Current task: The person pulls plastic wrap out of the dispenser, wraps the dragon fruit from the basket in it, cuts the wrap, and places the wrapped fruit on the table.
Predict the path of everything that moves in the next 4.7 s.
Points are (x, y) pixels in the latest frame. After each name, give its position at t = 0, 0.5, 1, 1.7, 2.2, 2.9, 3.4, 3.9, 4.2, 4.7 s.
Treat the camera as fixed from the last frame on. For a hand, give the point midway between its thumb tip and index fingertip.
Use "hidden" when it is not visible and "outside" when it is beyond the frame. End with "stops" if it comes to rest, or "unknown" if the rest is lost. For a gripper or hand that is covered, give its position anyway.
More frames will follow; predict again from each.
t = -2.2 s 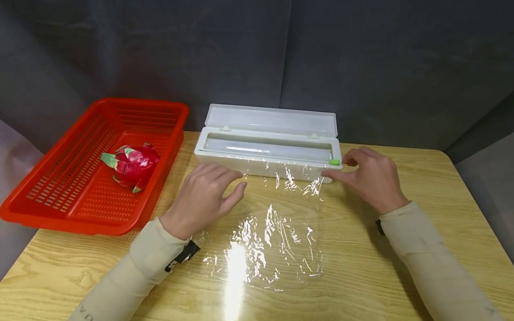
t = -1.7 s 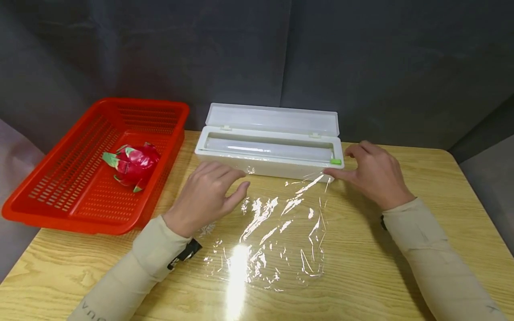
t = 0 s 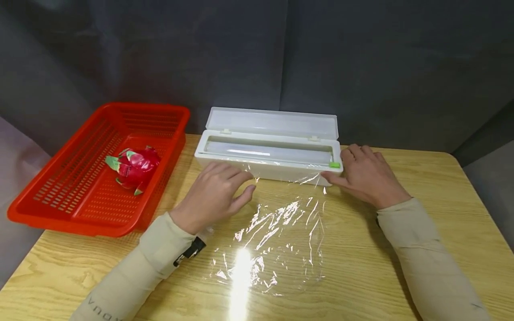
left hand: (261, 182) (267, 179) (276, 175) (294, 166) (311, 159) (332, 161) (340, 168) (339, 168) (336, 170) (337, 173)

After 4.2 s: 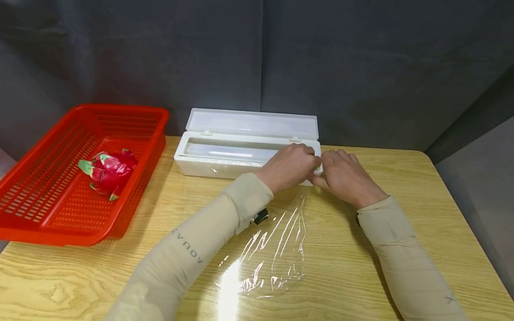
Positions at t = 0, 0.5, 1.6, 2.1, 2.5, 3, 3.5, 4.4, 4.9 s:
left hand: (316, 170) (317, 173) (313, 172) (311, 169) (310, 168) (306, 167) (302, 168) stops

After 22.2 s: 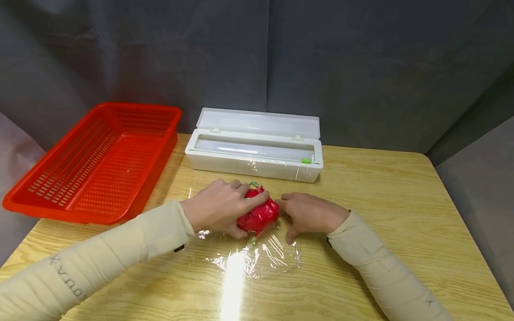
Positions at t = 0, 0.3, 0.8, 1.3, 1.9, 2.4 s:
left hand: (265, 214) (268, 215) (267, 216) (270, 214) (262, 210) (250, 206)

